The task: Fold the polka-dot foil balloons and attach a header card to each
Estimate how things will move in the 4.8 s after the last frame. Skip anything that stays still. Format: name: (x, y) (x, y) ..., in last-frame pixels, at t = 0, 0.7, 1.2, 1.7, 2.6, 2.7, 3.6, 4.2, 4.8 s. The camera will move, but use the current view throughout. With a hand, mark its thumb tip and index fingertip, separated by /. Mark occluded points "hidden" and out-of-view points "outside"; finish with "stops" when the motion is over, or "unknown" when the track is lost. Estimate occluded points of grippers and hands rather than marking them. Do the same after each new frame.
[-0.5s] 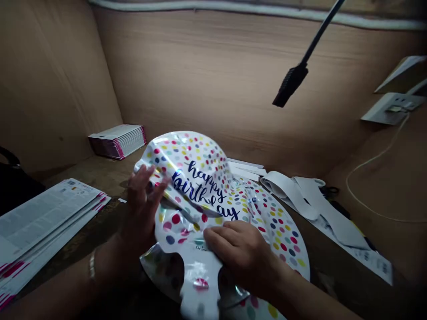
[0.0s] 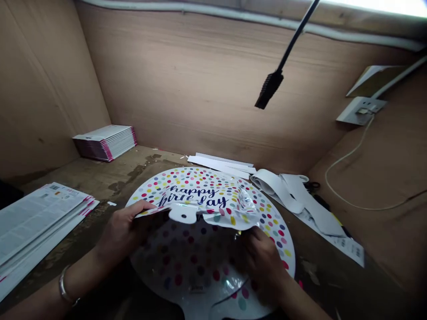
polka-dot happy birthday foil balloon: (197, 197) (191, 209) (198, 216) (198, 201) (196, 202) (199, 202) (198, 204) (199, 206) (194, 204)
left hand: (158, 216)/(159, 211) (150, 235)/(161, 229) (140, 248)/(163, 235) (158, 205)/(155, 207) (153, 209)/(148, 213) (154, 210)/(150, 212) (150, 200)/(143, 207) (149, 200)/(142, 206) (210, 248)/(212, 223)
right hand: (241, 240)/(240, 241) (251, 211)/(249, 193) (254, 256)/(234, 232) (249, 209)/(245, 212) (250, 221)/(247, 220) (259, 221)/(252, 222) (243, 204)/(245, 210) (244, 205)/(245, 211) (232, 215)/(232, 203)

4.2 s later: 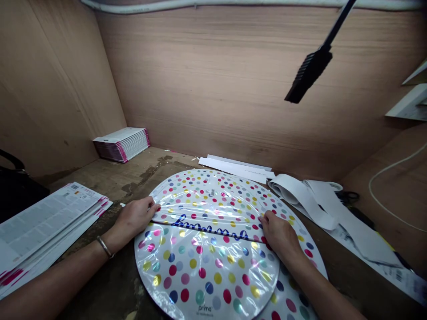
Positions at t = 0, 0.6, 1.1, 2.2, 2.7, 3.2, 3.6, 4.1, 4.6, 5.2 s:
polka-dot happy birthday foil balloon: (210, 213) (205, 212) (204, 210) (211, 214) (214, 261) (208, 275) (210, 258) (208, 214) (205, 221) (205, 223)
left hand: (159, 205)/(152, 210) (221, 265)/(224, 235) (220, 262)/(224, 234) (210, 243)/(210, 230) (181, 250)/(194, 243) (167, 272)/(181, 271) (169, 233)/(172, 238) (170, 230)/(172, 228) (168, 238)/(176, 238) (165, 238)/(174, 229)
right hand: (261, 216)/(263, 223) (247, 227)/(247, 212) (266, 249)/(264, 224) (251, 242)/(244, 239) (270, 314)/(247, 250) (254, 281)/(234, 255) (250, 246)/(240, 248) (241, 229)/(244, 239) (244, 230)/(242, 232) (241, 224)/(244, 233)

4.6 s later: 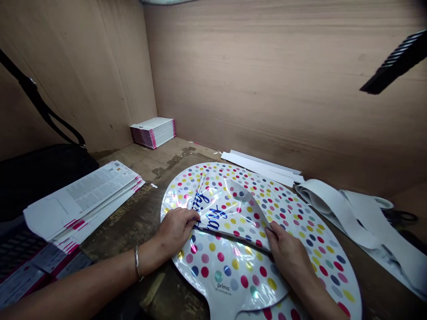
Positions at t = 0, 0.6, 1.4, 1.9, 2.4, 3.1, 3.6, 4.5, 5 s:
polka-dot happy birthday foil balloon: (228, 212) (228, 214) (227, 215) (225, 217) (221, 212) (223, 215) (232, 198) (229, 236) (230, 242)
left hand: (193, 220)/(200, 221) (190, 220)/(197, 213) (208, 212)/(213, 202) (226, 231)/(228, 210) (202, 192)/(200, 180) (203, 191)/(191, 181) (221, 184)/(220, 178) (190, 239)/(197, 243) (194, 243)/(198, 241)
right hand: (268, 228)/(264, 230) (264, 221)/(266, 231) (260, 222)/(263, 230) (246, 249)/(248, 224) (229, 227)/(227, 211) (230, 227)/(229, 209) (252, 202)/(267, 180) (270, 273)/(255, 259) (267, 279)/(247, 265)

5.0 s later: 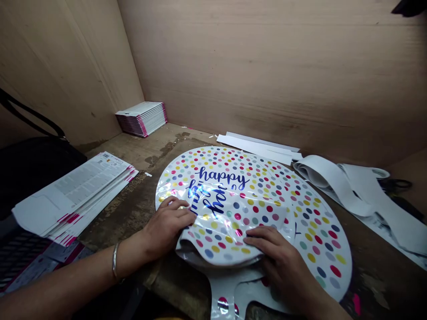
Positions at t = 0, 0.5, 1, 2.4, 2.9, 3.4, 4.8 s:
polka-dot happy birthday foil balloon: (228, 222) (225, 211) (229, 211) (233, 221) (229, 237) (229, 207) (237, 207)
left hand: (191, 226)/(196, 224) (192, 204)/(197, 200) (206, 202)/(214, 193) (222, 225)/(232, 218) (211, 232)/(220, 234) (210, 212)/(210, 207) (231, 234)/(237, 211)
right hand: (264, 252)/(245, 241) (250, 213)/(254, 221) (249, 214)/(250, 220) (239, 202)/(237, 209) (249, 249)/(228, 230) (245, 213)/(247, 217) (247, 220)/(249, 231)

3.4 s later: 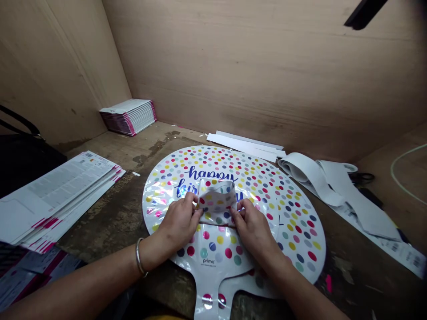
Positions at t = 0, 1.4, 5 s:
white printed card sleeve: (55, 191) (55, 191) (189, 231)
left hand: (199, 209)/(199, 204) (219, 229)/(226, 206) (194, 225)/(209, 210)
right hand: (233, 208)/(235, 212) (234, 214)/(236, 225) unknown

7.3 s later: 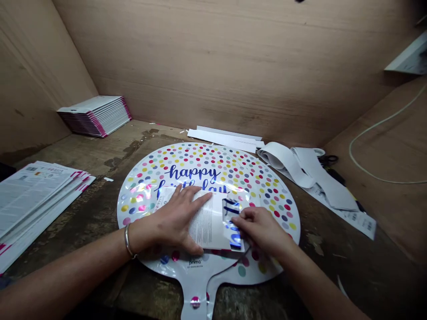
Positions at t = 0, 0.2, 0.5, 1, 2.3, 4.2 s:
white printed card sleeve: (199, 220) (201, 224) (198, 219) (199, 211) (200, 205) (200, 211)
left hand: (198, 255)/(212, 195) (201, 262)/(219, 201) (195, 238)/(210, 219) (191, 239)/(198, 217) unknown
right hand: (231, 218)/(240, 228) (223, 218)/(224, 229) (229, 231)/(219, 214) (215, 230)/(208, 227) (200, 229)/(194, 233) (264, 246)/(259, 233)

